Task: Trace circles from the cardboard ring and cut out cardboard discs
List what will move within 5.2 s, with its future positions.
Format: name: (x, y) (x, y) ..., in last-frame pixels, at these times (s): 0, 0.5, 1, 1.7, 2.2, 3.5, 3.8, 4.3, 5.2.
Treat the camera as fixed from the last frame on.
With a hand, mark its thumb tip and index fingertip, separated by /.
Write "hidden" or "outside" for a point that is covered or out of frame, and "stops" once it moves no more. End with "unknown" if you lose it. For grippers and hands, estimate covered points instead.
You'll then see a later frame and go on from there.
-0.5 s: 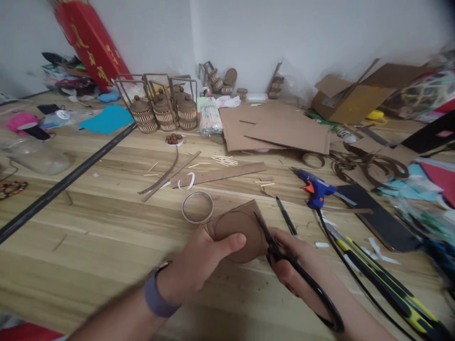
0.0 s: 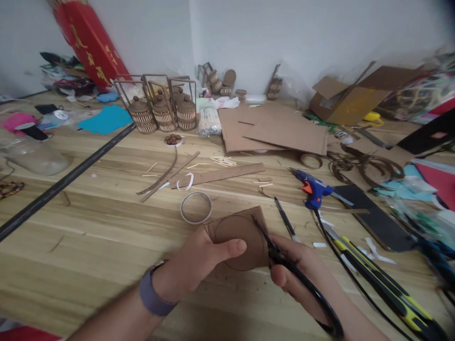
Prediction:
black scissors: (283, 262) (282, 263) (284, 264) (288, 266) (284, 256) (289, 268) (287, 267) (288, 254) (277, 258)
cardboard piece with traced circle: (239, 242) (241, 246) (243, 246) (236, 253) (211, 206) (242, 255) (241, 256) (243, 230) (233, 229)
left hand: (253, 244)/(259, 227) (257, 247)/(265, 243) (258, 246)/(265, 234) (251, 256)/(259, 239) (221, 201)/(219, 195) (255, 263)/(261, 249) (254, 261)/(257, 243) (249, 236)/(256, 230) (238, 222)/(238, 213)
right hand: (276, 273)/(251, 249) (279, 269)/(249, 242) (271, 260)/(251, 242) (288, 271)/(257, 269) (278, 267)/(256, 246) (284, 286)/(261, 266) (279, 279)/(272, 278) (279, 250)/(283, 273) (275, 253)/(258, 267)

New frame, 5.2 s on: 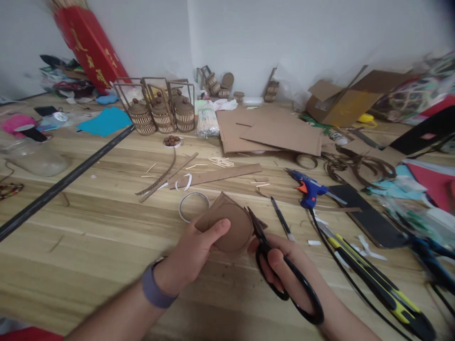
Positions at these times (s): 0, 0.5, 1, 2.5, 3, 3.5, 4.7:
black scissors: (272, 254) (275, 252) (277, 254) (274, 264) (277, 266) (271, 258) (270, 260)
cardboard piece with traced circle: (229, 227) (226, 230) (232, 236) (232, 248) (230, 251) (229, 228) (228, 235)
left hand: (234, 220)/(234, 211) (233, 224)/(237, 211) (240, 229)/(239, 218) (245, 236)/(244, 219) (246, 240)/(247, 233) (242, 230)/(246, 224) (243, 229)/(243, 219)
right hand: (269, 249)/(254, 264) (272, 245)/(253, 255) (268, 262)/(250, 245) (267, 278)/(265, 271) (264, 274)/(263, 276) (264, 259)/(257, 263) (266, 264)/(247, 244)

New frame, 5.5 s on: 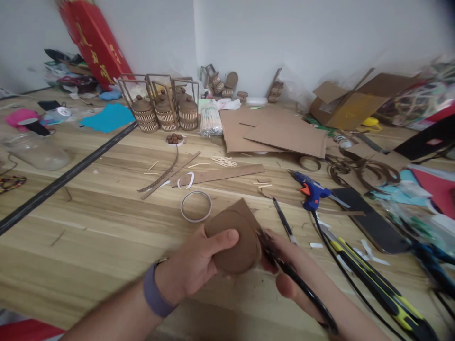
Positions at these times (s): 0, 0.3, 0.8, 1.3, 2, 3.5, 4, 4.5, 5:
black scissors: (282, 265) (277, 258) (279, 259) (277, 261) (279, 264) (277, 267) (276, 267) (281, 262) (302, 242)
cardboard piece with traced circle: (234, 241) (213, 211) (235, 238) (235, 240) (239, 248) (236, 247) (237, 251) (236, 251) (235, 238)
left hand: (238, 226)/(244, 227) (222, 205)/(221, 205) (249, 235)/(250, 224) (251, 236)/(255, 227) (253, 248)/(257, 243) (254, 243)/(249, 234) (255, 250)/(251, 238) (253, 251)/(246, 232) (247, 237)/(240, 220)
right hand: (278, 283)/(247, 244) (273, 267)/(248, 252) (276, 270)/(273, 270) (272, 264)/(248, 229) (282, 276)/(247, 234) (277, 278)/(259, 275) (283, 274)/(246, 224) (269, 265)/(250, 227) (303, 268)/(274, 224)

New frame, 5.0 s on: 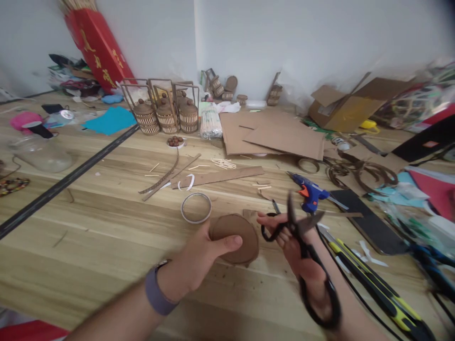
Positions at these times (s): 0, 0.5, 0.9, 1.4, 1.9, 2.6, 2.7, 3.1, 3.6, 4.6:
black scissors: (300, 242) (250, 249) (287, 241) (279, 253) (276, 256) (271, 262) (271, 262) (272, 264) (271, 265) (268, 266)
cardboard piece with traced circle: (235, 239) (190, 200) (226, 225) (238, 247) (243, 269) (232, 246) stops
left hand: (246, 238)/(240, 221) (195, 195)/(191, 188) (239, 224)/(231, 211) (249, 241)/(244, 230) (259, 275)/(249, 268) (245, 238)/(240, 230) stops
right hand: (300, 267)/(273, 225) (254, 253)/(239, 239) (261, 232)/(267, 224) (252, 251)/(259, 241) (248, 250)/(254, 238) (247, 272)/(249, 244) (247, 274)/(248, 244) (257, 284)/(246, 246) (257, 280)/(244, 250) (271, 280)/(266, 283)

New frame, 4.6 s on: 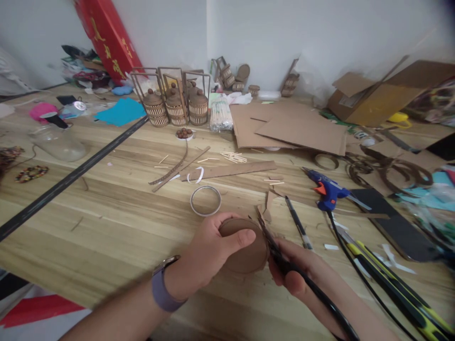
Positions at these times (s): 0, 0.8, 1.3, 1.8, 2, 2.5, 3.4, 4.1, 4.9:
left hand: (257, 233)/(249, 225) (256, 233)/(249, 225) (258, 235)/(250, 229) (255, 233)/(248, 224) (257, 234)/(249, 225) (255, 234)/(246, 225) (259, 240)/(252, 239) (260, 240)/(250, 241) (259, 241)/(249, 241)
right hand: (291, 282)/(280, 282) (288, 281)/(280, 282) (284, 275)/(281, 280) (284, 276)/(265, 270) (283, 273)/(265, 270) (273, 273)/(272, 275) (294, 288)/(279, 284) (286, 287)/(275, 280) (294, 295)/(280, 285)

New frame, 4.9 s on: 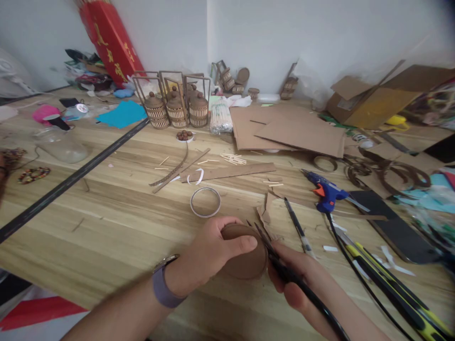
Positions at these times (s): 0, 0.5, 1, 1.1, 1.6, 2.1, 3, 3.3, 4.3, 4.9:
left hand: (258, 242)/(248, 242) (259, 244)/(247, 245) (258, 243)/(249, 244) (258, 244)/(249, 243) (258, 243)/(251, 242) (258, 243)/(251, 241) (258, 235)/(256, 227) stops
right hand: (291, 295)/(279, 286) (286, 295)/(269, 278) (283, 290)/(269, 280) (283, 289)/(269, 279) (283, 289)/(268, 281) (278, 286)/(266, 277) (278, 284)/(276, 280) (281, 285)/(275, 282) (277, 279)/(281, 283) (273, 274)/(277, 282)

